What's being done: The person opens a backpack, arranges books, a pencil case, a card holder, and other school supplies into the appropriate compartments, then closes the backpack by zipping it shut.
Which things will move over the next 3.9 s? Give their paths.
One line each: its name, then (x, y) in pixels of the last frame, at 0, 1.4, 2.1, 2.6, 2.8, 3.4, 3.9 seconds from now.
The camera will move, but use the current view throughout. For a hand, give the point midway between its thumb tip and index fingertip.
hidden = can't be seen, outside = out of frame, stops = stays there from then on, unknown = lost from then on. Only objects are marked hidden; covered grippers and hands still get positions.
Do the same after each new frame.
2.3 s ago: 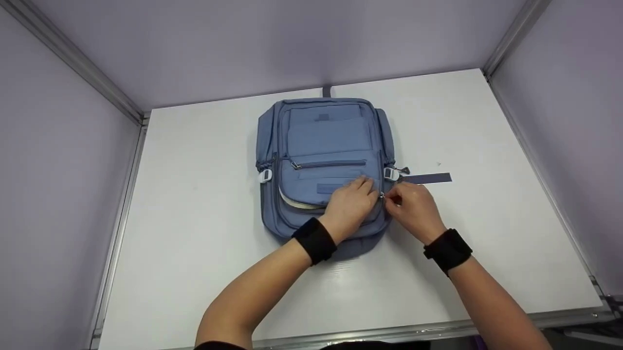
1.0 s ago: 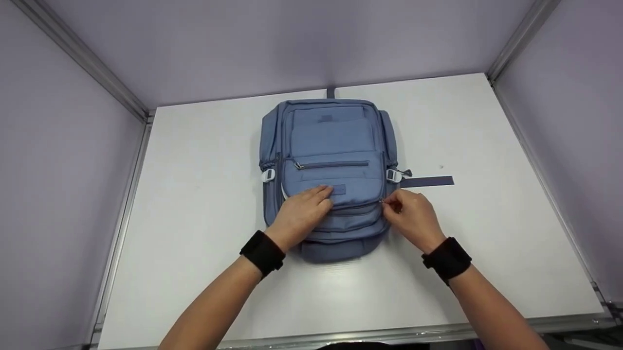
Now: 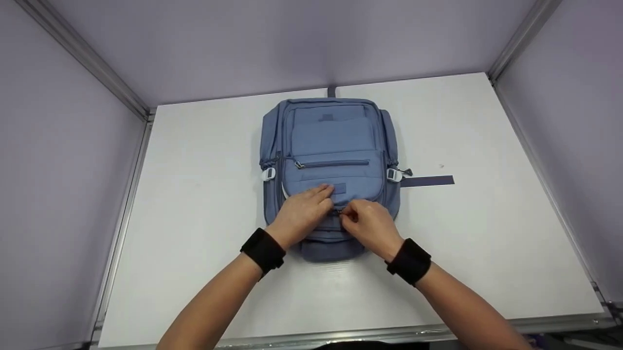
left hand: (328, 203) (329, 209) (319, 210) (319, 211) (317, 212) (311, 210) (301, 208)
right hand: (344, 214) (345, 206) (345, 206) (340, 207) (333, 206) stops

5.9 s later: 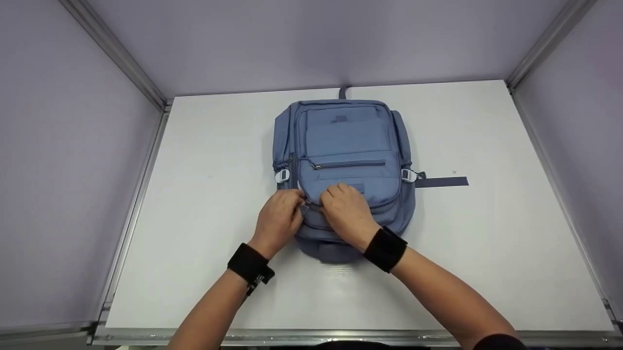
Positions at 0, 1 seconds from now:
left hand: (301, 202) (292, 180)

